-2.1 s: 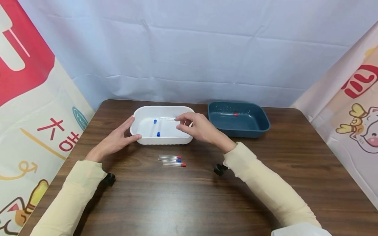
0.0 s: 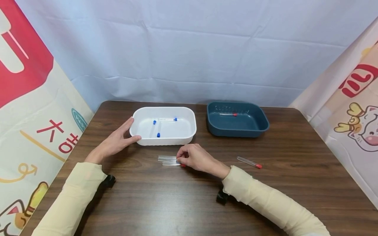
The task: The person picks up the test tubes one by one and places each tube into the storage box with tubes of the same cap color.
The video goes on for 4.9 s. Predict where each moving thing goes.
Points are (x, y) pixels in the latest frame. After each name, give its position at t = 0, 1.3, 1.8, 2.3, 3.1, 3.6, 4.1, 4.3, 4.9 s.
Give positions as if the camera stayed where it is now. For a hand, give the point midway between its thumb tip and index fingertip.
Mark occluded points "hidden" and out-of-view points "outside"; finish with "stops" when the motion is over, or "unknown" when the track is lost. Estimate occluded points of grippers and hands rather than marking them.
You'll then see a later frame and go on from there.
blue-capped test tube: (171, 161) (175, 160) (187, 161) (198, 159) (204, 158) (206, 158) stops
right hand: (182, 160) (189, 160) (200, 162) (210, 164) (213, 163) (212, 163) (212, 162) (212, 160) (211, 158)

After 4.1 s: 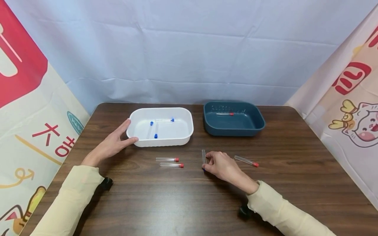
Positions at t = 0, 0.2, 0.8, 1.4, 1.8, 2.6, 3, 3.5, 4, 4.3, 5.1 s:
blue-capped test tube: (204, 159) (204, 160) (204, 160) (204, 160) (204, 160) (204, 160) (205, 160) (205, 160) (197, 152) (193, 144) (177, 123)
right hand: (209, 162) (209, 160) (208, 157) (208, 159) (207, 159) (207, 160) (208, 161) (208, 162) (200, 154) (195, 145) (179, 123)

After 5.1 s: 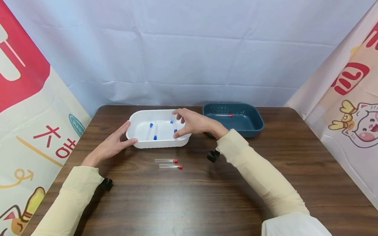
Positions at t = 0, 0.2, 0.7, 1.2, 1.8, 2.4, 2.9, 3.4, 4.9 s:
blue-capped test tube: (175, 124) (172, 122) (170, 119) (167, 122) (165, 125) (165, 132) stops
right hand: (177, 125) (175, 123) (172, 121) (170, 122) (168, 124) (168, 123) (175, 117) (190, 114) (246, 125)

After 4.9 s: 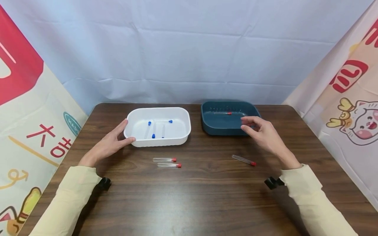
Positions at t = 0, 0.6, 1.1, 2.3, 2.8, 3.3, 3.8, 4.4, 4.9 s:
dark teal storage box: (232, 118) (232, 118) (232, 118) (232, 118) (232, 122) (233, 126) (233, 130) stops
right hand: (245, 123) (261, 123) (266, 120) (263, 120) (264, 125) (265, 130) (265, 134) stops

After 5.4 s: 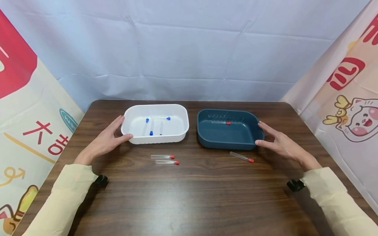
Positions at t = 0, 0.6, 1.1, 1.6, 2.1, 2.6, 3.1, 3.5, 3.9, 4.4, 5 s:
red-capped test tube: (167, 163) (167, 163) (167, 163) (167, 163) (169, 162) (169, 163) (173, 168) (176, 172) stops
left hand: (132, 124) (136, 127) (160, 146) (172, 157) (174, 161) (174, 163) (180, 166) (184, 168) (185, 167) (184, 172) (183, 175)

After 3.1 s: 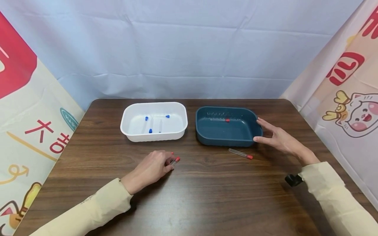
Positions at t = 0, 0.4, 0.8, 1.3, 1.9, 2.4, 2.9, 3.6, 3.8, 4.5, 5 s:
red-capped test tube: (172, 165) (175, 169) (176, 170) (176, 170) (176, 171) (185, 158) (198, 133) (213, 122) (214, 123) (219, 125) (220, 126)
left hand: (179, 164) (183, 166) (184, 164) (183, 170) (182, 172) (191, 159) (205, 136) (219, 124) (220, 125) (224, 127) (225, 129)

